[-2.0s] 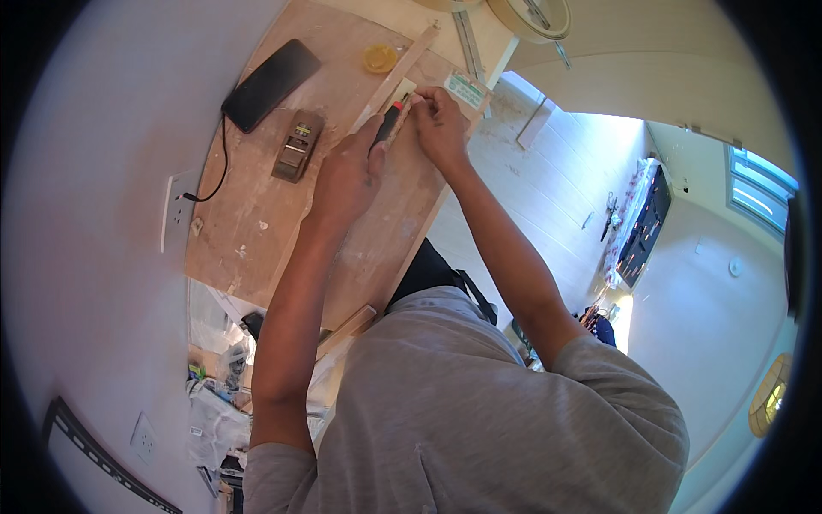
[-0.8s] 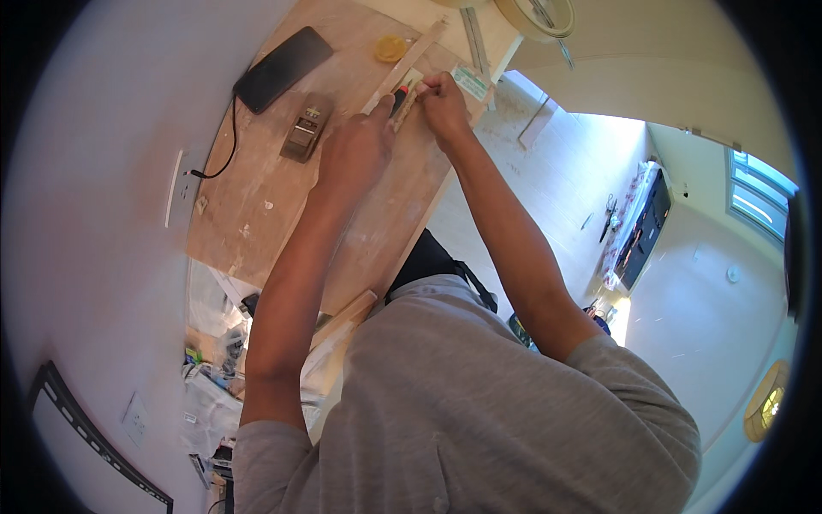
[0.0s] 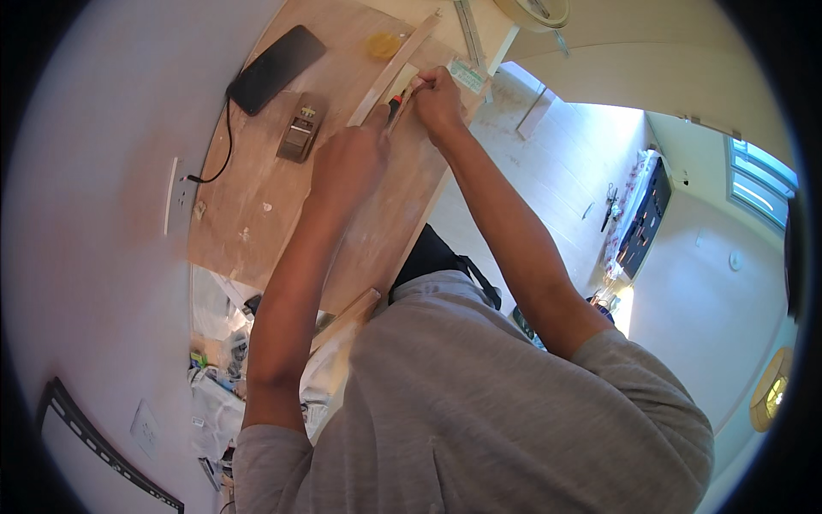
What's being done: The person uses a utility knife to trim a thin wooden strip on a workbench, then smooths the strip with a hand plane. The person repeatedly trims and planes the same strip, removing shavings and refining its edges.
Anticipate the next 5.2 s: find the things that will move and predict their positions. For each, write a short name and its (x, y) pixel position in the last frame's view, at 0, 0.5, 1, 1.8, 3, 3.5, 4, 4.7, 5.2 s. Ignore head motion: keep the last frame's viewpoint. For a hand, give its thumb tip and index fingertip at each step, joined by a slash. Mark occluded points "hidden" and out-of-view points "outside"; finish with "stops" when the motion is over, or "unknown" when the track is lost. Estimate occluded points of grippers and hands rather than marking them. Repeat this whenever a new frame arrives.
red and black utility knife: (392, 111) (399, 104) (406, 98) (394, 122) (390, 131) (395, 110) (386, 131) (384, 140) (371, 171)
thin wooden strip with cream edge banding: (399, 113) (404, 108) (404, 118) (394, 126) (392, 112) (397, 115) (396, 110) (387, 118) (381, 144)
left hand: (384, 137)/(385, 113) (395, 134)/(389, 103) (397, 131)/(394, 101) (386, 146)/(382, 119) (382, 165)/(380, 137) (383, 139)/(384, 108) (379, 168)/(380, 135) (376, 174)/(375, 142) (363, 216)/(361, 180)
right hand: (413, 83)/(419, 83) (416, 79)/(419, 72) (422, 71)/(422, 65) (420, 67)/(418, 61) (418, 70)/(419, 63) (426, 52)/(430, 39) (419, 62)/(419, 45) (402, 73)/(417, 44) (405, 76)/(418, 46)

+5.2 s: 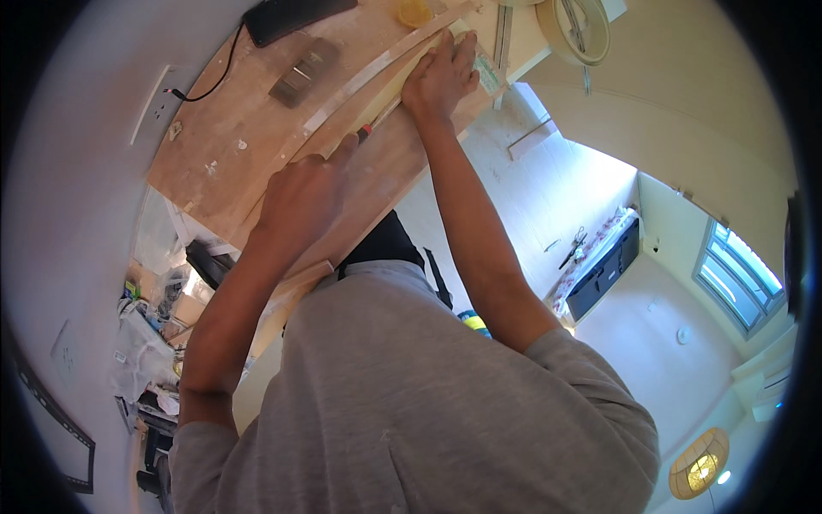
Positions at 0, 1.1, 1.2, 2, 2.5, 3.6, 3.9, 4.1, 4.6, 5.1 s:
red and black utility knife: (358, 137) (341, 152) (341, 150) (323, 168) (333, 153) (313, 173) (288, 206) (289, 206) (269, 232) (278, 226)
thin wooden strip with cream edge banding: (376, 116) (368, 119) (366, 117) (354, 131) (353, 125) (343, 132) (344, 131) (380, 92) (320, 162) (320, 162)
left hand: (337, 180)/(346, 143) (321, 189)/(329, 152) (321, 188)/(328, 151) (304, 211)/(310, 174) (314, 194)/(323, 156) (293, 214)/(302, 178) (273, 246)/(277, 212) (276, 242)/(280, 208) (261, 266)/(264, 231) (267, 264)/(270, 229)
right hand: (425, 57)/(448, 34) (412, 49)/(441, 27) (406, 53)/(435, 30) (396, 57)/(424, 37) (381, 66)/(403, 42) (367, 69)/(393, 46) (364, 72)/(391, 46) (329, 106)/(353, 75) stops

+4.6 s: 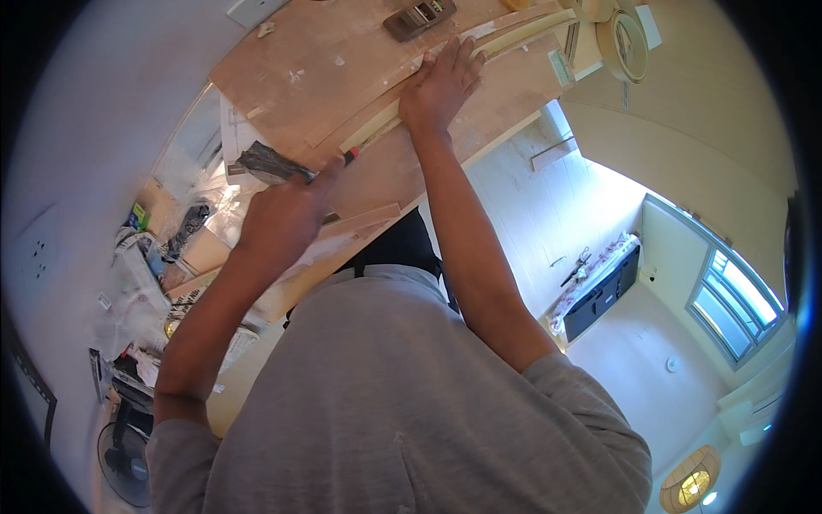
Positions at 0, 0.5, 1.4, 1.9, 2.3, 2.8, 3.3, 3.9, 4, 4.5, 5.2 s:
red and black utility knife: (344, 159) (352, 157) (332, 134) (393, 79) (422, 66) (361, 80) (270, 168) (291, 85) (280, 119) (232, 144) (466, 85)
thin wooden strip with cream edge banding: (401, 109) (399, 111) (457, 59) (465, 59) (515, 46) (507, 58) (397, 103) (371, 121) (389, 129) (375, 137) (460, 97)
dark grey crumpled sheet: (272, 162) (272, 162) (272, 162) (272, 162) (272, 162) (272, 162) (272, 162) (272, 162) (301, 180) (270, 208) (270, 208)
left hand: (324, 196)/(338, 158) (327, 198)/(341, 160) (363, 165)/(339, 133) (424, 125)/(390, 79) (425, 123)/(414, 63) (364, 146)/(356, 80) (281, 218)/(267, 165) (291, 127)/(288, 87) (289, 154)/(283, 113) (251, 170)/(234, 145) (453, 103)/(451, 79)
right hand: (426, 59)/(454, 40) (427, 57)/(455, 40) (506, 38)/(524, 44) (507, 48)/(518, 46) (543, 38)/(551, 37) (569, 46)/(560, 36) (447, 66)/(489, 50) (486, 59)/(499, 51) (506, 63)/(515, 56) (491, 75)/(502, 70) (492, 90)/(509, 78)

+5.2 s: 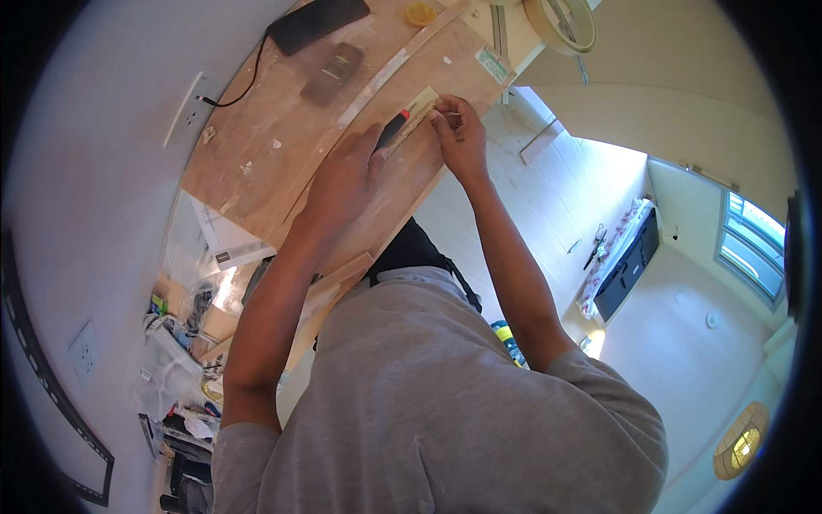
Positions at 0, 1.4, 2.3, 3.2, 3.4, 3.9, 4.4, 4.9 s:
red and black utility knife: (392, 130) (411, 121) (409, 123) (401, 131) (399, 136) (418, 110) (394, 138) (401, 122)
thin wooden strip with cream edge banding: (396, 139) (410, 132) (409, 135) (405, 137) (399, 144) (411, 123) (404, 122) (410, 118)
left hand: (383, 153)/(378, 128) (395, 144)/(395, 120) (389, 149)/(392, 127) (379, 164)/(380, 136) (376, 170)/(377, 141) (397, 144)/(399, 112) (373, 167)/(375, 139) (387, 151)/(383, 126)
right hand: (430, 117)/(444, 99) (430, 110)/(431, 113) (429, 106)/(431, 110) (421, 102)/(427, 110) (418, 104)/(425, 111) (434, 78)/(446, 79) (432, 82)/(440, 84) (433, 78)/(437, 90)

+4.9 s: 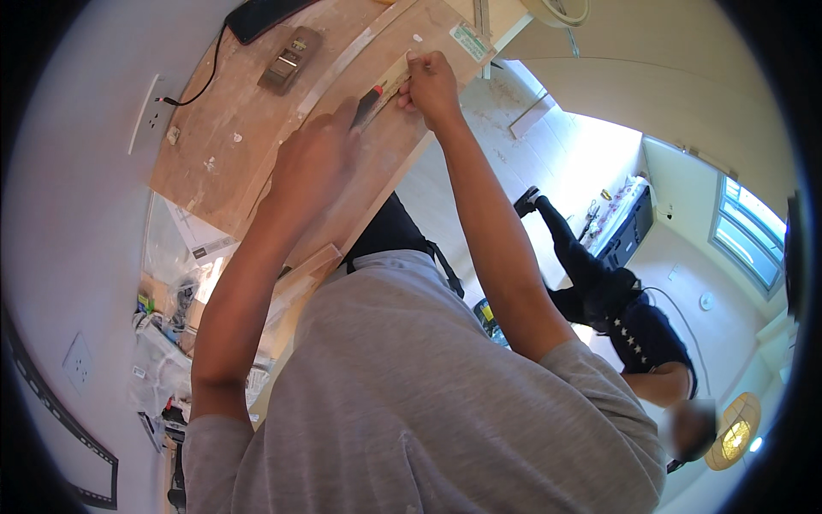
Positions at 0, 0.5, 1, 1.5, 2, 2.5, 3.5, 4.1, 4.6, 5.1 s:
red and black utility knife: (367, 104) (378, 95) (347, 129) (369, 105) (341, 138) (332, 153) (306, 169) (290, 166) (306, 158) (298, 172)
thin wooden strip with cream edge banding: (383, 98) (383, 107) (372, 105) (381, 101) (368, 110) (356, 127) (337, 132) (333, 136) (342, 129) (338, 139)
left hand: (352, 136)/(349, 109) (360, 124)/(360, 98) (337, 159)/(335, 131) (352, 137)/(351, 110) (328, 170)/(327, 139) (319, 190)/(317, 162) (295, 198)/(295, 168) (284, 194)/(283, 160) (298, 190)/(298, 160) (289, 206)/(288, 177)
right hand: (406, 54)/(412, 67) (400, 64)/(409, 67) (394, 72)/(413, 64) (394, 74)/(428, 49) (390, 78)/(430, 53) (375, 92)/(378, 95) (370, 82)/(376, 82) (366, 91)/(377, 78) (353, 116)/(371, 98) (355, 115)/(374, 99)

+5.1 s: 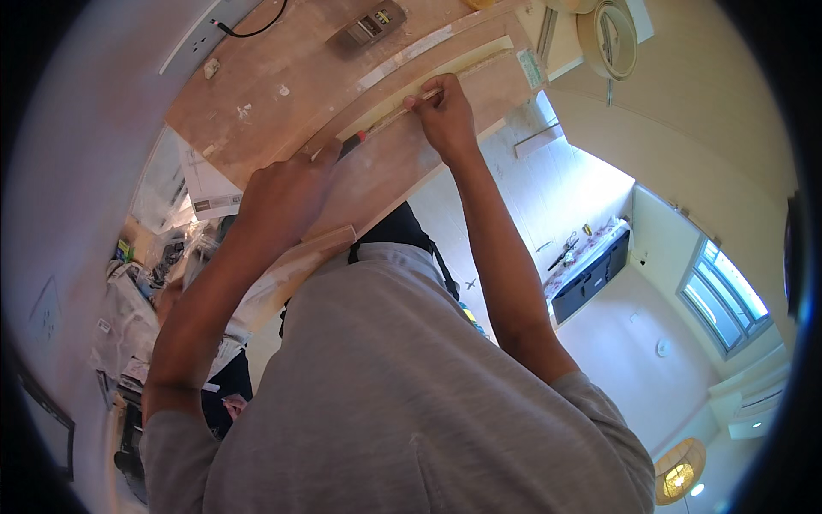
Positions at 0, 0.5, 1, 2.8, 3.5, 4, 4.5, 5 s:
red and black utility knife: (348, 145) (321, 177) (247, 150) (260, 134) (249, 202) stops
thin wooden strip with cream edge banding: (379, 121) (379, 117) (480, 70) (510, 106) (471, 152) (454, 165) (404, 129) (410, 125)
left hand: (322, 177)/(326, 146) (295, 203)/(300, 158) (242, 185)/(233, 128) (289, 142)/(254, 107) (400, 69)/(395, 87) (386, 157)/(382, 122) (265, 183)/(253, 171) (267, 187)/(247, 171)
right hand: (404, 103)/(425, 93) (406, 94)/(425, 85) (531, 51)/(565, 36) (494, 47)/(449, 29) (446, 124)/(423, 105) (430, 143)/(405, 119) (403, 123)/(383, 113) (414, 113)/(396, 102)

